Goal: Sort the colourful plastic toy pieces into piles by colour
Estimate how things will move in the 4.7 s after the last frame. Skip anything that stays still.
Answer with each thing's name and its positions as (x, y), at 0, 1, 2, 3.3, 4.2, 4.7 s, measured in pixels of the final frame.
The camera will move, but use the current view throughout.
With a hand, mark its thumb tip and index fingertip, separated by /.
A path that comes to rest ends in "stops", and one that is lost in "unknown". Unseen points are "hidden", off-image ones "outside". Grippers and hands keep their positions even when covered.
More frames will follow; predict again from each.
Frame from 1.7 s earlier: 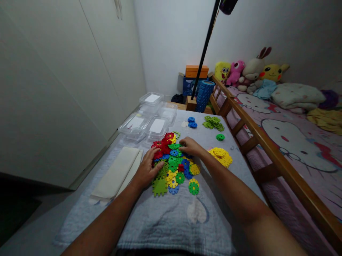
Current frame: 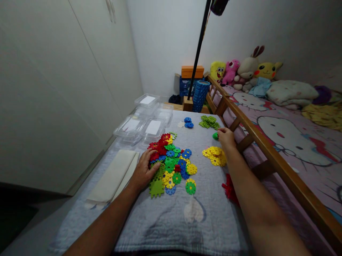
green plastic gear: (216, 135) (201, 135) (209, 136) stops
blue plastic gear: (188, 153) (188, 153) (188, 153) (189, 151) (188, 133) (188, 124)
right hand: (214, 132)/(213, 131) (202, 136)/(201, 136) (206, 143)/(204, 144) (191, 153)/(187, 149) unknown

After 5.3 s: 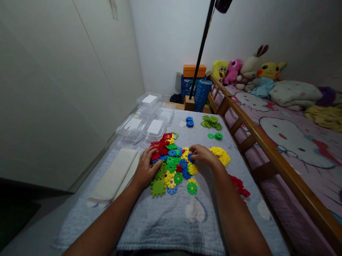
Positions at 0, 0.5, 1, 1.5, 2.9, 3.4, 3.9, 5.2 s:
blue plastic gear: (191, 157) (193, 149) (191, 123) stops
yellow plastic gear: (186, 151) (186, 151) (186, 151) (186, 151) (218, 151) stops
yellow plastic gear: hidden (188, 158) (188, 158) (188, 158) (188, 158) (188, 158) (188, 158) (222, 159)
right hand: (192, 156)/(189, 153) (195, 148)/(196, 148) (193, 123)/(194, 123) (192, 126)/(193, 125) (221, 149)/(222, 149) (223, 160)/(223, 158) (197, 159)/(193, 155) (226, 157)/(226, 157)

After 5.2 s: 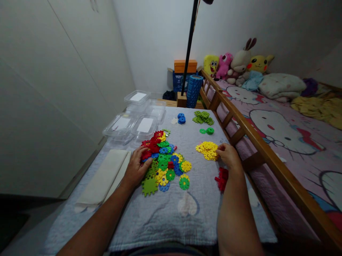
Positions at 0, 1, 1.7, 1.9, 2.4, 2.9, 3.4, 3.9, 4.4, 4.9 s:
yellow plastic gear: (186, 166) (186, 165) (208, 154) (208, 154) (209, 154) (210, 154) hidden hidden hidden hidden
yellow plastic gear: hidden hidden (184, 166) (184, 166) (184, 166) (186, 165) (207, 151) (207, 151) (207, 151) hidden
green plastic gear: hidden hidden hidden hidden hidden (183, 166) (183, 166) (183, 166) (183, 165) (194, 144)
right hand: (217, 151)/(217, 151) (192, 166)/(192, 163) (211, 153)/(212, 152) (212, 153)/(213, 152) (195, 157)/(196, 157) (188, 167)/(188, 163) (210, 151)/(211, 151) (210, 150)/(211, 151) (186, 168)/(183, 162) (196, 143)/(197, 142)

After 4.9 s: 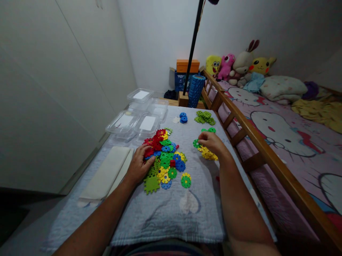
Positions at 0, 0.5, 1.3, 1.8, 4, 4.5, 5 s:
green plastic gear: (196, 144) (200, 137) (204, 131) (204, 130) hidden hidden hidden
blue plastic gear: (177, 159) (177, 159) (177, 159) (177, 159) (184, 118) stops

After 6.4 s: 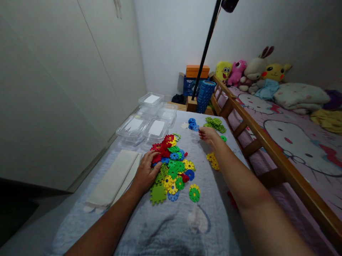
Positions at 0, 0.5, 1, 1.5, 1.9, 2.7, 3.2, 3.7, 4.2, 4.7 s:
right hand: (197, 130)/(200, 130) (195, 127)/(195, 126) (193, 133)/(194, 131) (180, 160)/(180, 156) (182, 158)/(183, 157) (180, 155)/(181, 156) (183, 150)/(184, 153) (182, 151)/(184, 151) (182, 152)/(182, 154) (183, 156)/(181, 155)

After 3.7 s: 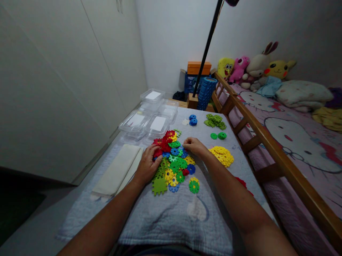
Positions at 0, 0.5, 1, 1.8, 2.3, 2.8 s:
green plastic gear: (181, 151) (180, 152) (181, 151) (190, 141) (203, 137) (213, 135)
right hand: (183, 146)/(185, 146) (182, 147)/(182, 149) (183, 151)/(182, 150) (192, 140)/(193, 141) unknown

